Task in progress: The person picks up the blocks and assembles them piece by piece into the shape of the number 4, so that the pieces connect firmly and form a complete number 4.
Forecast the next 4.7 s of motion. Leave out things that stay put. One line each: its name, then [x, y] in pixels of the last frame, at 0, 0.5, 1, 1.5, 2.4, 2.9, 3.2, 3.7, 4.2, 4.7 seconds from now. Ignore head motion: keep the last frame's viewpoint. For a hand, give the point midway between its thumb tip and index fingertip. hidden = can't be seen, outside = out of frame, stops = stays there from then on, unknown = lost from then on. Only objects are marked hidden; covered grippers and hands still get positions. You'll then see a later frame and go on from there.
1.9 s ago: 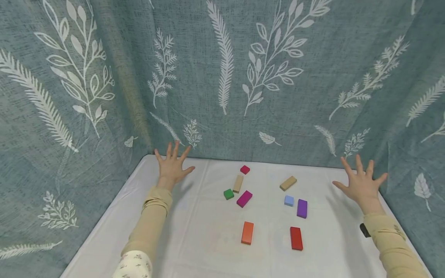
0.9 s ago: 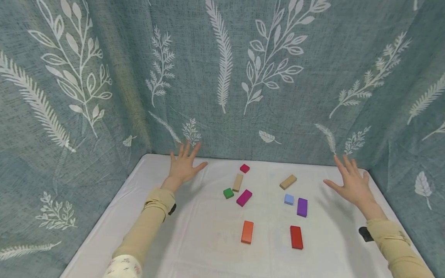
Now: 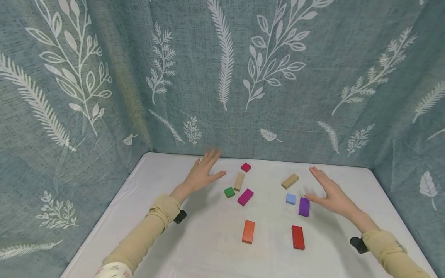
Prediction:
orange rectangular block: [248, 232] [248, 232] [248, 232] [248, 232] [248, 232] [249, 231] [249, 231] [251, 229] [258, 224] [264, 219]
red rectangular block: [298, 237] [298, 237] [298, 237] [298, 237] [298, 237] [299, 236] [298, 236] [296, 232] [295, 227] [292, 223]
right hand: [295, 180] [288, 191] [280, 205] [279, 221] [283, 233] [284, 232] [284, 233] [283, 229] [281, 224] [279, 221]

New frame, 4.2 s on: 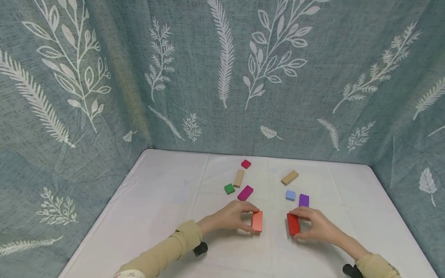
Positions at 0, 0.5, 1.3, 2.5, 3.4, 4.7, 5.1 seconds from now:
orange rectangular block: [257, 222] [263, 217] [270, 215] stops
red rectangular block: [293, 225] [291, 221] [292, 219] [286, 221] [280, 229] [271, 231] [270, 231]
left hand: [248, 219] [255, 214] [261, 211] stops
right hand: [280, 222] [278, 218] [279, 216] [274, 218] [267, 226] [259, 229] [258, 229]

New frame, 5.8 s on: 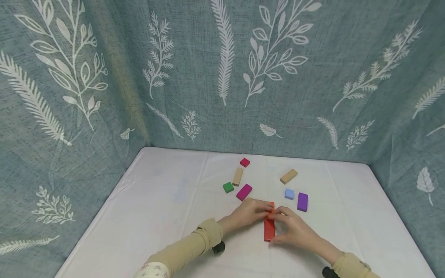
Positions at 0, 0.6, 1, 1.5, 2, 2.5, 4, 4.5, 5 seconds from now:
light blue square block: [289, 194] [289, 194] [289, 194] [289, 194] [289, 194] [288, 194] [285, 190] [280, 186] [273, 185]
left hand: [262, 209] [263, 220] stops
right hand: [258, 227] [270, 209] [275, 202] [278, 193] [278, 190] [278, 192] [275, 190] [270, 186] [263, 185]

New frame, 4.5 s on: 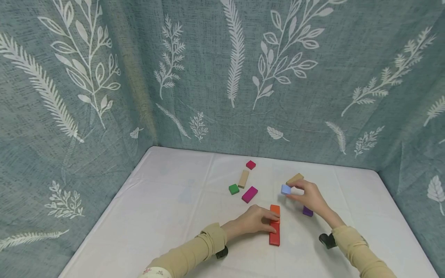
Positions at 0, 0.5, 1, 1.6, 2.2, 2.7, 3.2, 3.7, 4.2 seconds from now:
light blue square block: [286, 190] [279, 189] [276, 191] [275, 196] [275, 200] stops
right hand: [276, 189] [269, 188] [266, 190] [265, 196] [265, 198] [266, 199] [265, 199] [265, 199] [272, 193]

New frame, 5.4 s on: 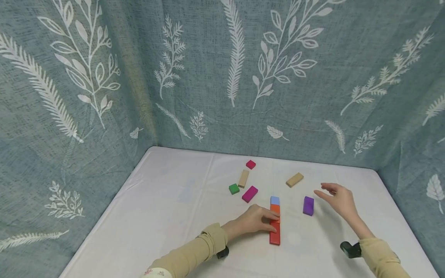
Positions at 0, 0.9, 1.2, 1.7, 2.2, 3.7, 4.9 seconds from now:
purple rectangular block: [308, 205] [310, 204] [309, 205] [307, 204] [307, 204] [301, 192] [292, 196]
right hand: [306, 186] [300, 201] [297, 202] [295, 204] [296, 203] [288, 190] [281, 194]

